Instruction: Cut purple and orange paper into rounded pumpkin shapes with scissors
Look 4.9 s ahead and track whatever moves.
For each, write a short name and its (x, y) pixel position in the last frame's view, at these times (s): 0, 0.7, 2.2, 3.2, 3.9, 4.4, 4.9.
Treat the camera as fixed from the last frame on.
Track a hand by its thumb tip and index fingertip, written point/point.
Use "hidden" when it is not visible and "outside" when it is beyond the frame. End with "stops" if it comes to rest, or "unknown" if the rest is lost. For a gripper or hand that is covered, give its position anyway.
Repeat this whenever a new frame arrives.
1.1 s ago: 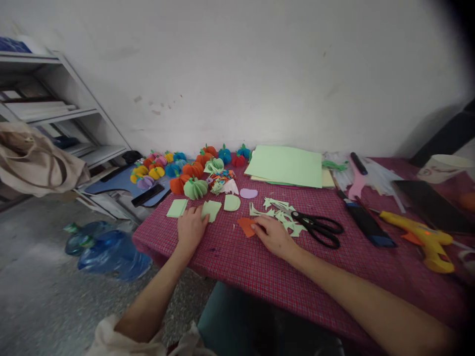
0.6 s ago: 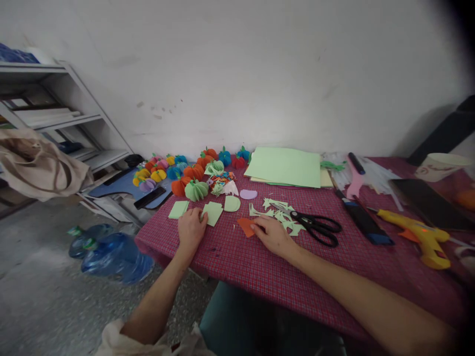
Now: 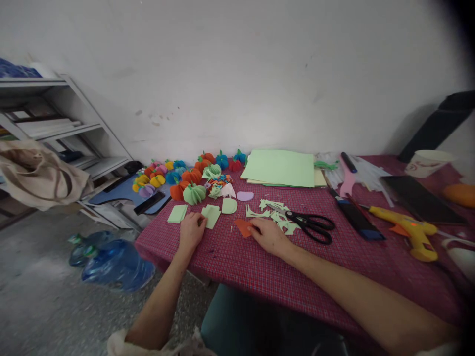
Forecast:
orange rounded paper template: (243, 227) (262, 195) (265, 203) (265, 204) (266, 205) (264, 203) (268, 199)
small light green paper rectangle: (211, 215) (248, 186) (267, 198) (265, 199) (266, 200) (268, 198) (271, 197)
left hand: (206, 219)/(205, 221) (245, 191)/(244, 191) (259, 199)/(263, 207) (260, 199)/(262, 209) (261, 200)/(263, 209) (258, 197)/(263, 206) (258, 195)/(267, 201)
right hand: (251, 228)/(252, 233) (268, 195)/(265, 200) (270, 202)/(273, 207) (269, 203)/(270, 208) (270, 203)/(270, 209) (268, 200)/(270, 196) (272, 195)/(273, 202)

